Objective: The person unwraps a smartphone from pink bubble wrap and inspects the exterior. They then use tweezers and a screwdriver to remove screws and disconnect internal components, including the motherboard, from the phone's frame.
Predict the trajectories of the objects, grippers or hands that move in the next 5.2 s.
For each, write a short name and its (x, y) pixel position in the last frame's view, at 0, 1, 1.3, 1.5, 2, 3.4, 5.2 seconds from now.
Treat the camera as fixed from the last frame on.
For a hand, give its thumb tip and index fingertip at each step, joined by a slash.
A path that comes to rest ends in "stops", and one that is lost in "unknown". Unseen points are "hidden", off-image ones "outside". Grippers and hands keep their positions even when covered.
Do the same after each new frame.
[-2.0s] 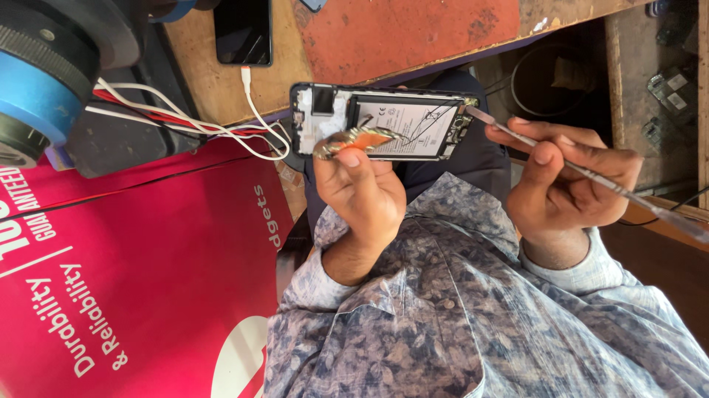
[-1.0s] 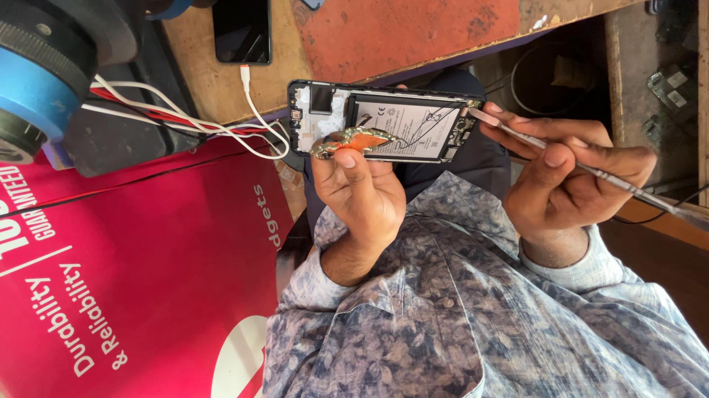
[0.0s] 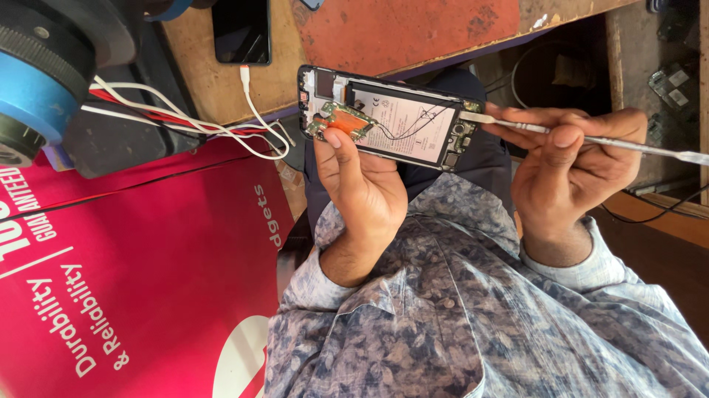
motherboard with orange shield: (342, 122) (337, 98) (338, 97) (341, 96) (346, 95) (350, 109) hidden
metal pry tool: (587, 139) (581, 189) (582, 196) (582, 184) (585, 141) (567, 100) hidden
small charging port circuit board: (462, 129) (447, 120) (448, 120) (452, 121) (456, 121) (515, 106) outside
left hand: (331, 139)/(336, 105) (325, 115)/(342, 83) (326, 116)/(344, 84) (328, 115)/(344, 85) (332, 114)/(349, 84) (339, 128)/(345, 104) (352, 122)/(313, 90)
right hand: (568, 127)/(581, 114) (553, 177)/(570, 156) (550, 177)/(569, 166) (556, 168)/(570, 155) (570, 136)/(570, 125) (518, 120)/(541, 82) outside

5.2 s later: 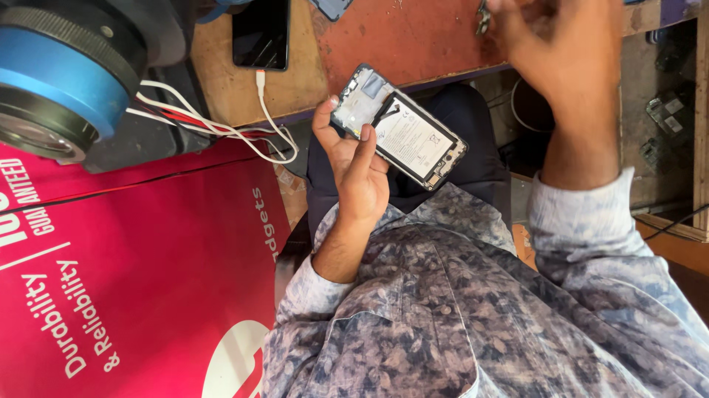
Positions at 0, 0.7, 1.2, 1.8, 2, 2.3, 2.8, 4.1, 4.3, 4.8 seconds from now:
opened smartphone frame with battery: (399, 127) (420, 107) (391, 108) (388, 117) (387, 116) (390, 115) (394, 116) (456, 193) (455, 196) (460, 208)
metal pry tool: hidden (522, 102) (591, 151) (570, 196) (568, 208) (561, 168) (561, 160) (527, 78) (619, 118) (617, 171)
left hand: (369, 132)/(332, 98) (396, 135)/(396, 81) (361, 122)/(412, 86) (339, 153)/(420, 88) (343, 152)/(414, 92) (346, 140)/(419, 98) (343, 125)/(426, 99) (465, 173)/(457, 127) (467, 172)/(459, 136) (462, 173)/(465, 155)
right hand: (510, 16)/(521, 21) (491, 137)/(485, 138) (556, 157)/(549, 143) (502, 194)/(518, 178) (492, 198)/(510, 185) (499, 176)/(514, 168) (499, 176)/(515, 168) (500, 139)/(492, 133) (609, 116)/(586, 104) (586, 162)/(601, 144)

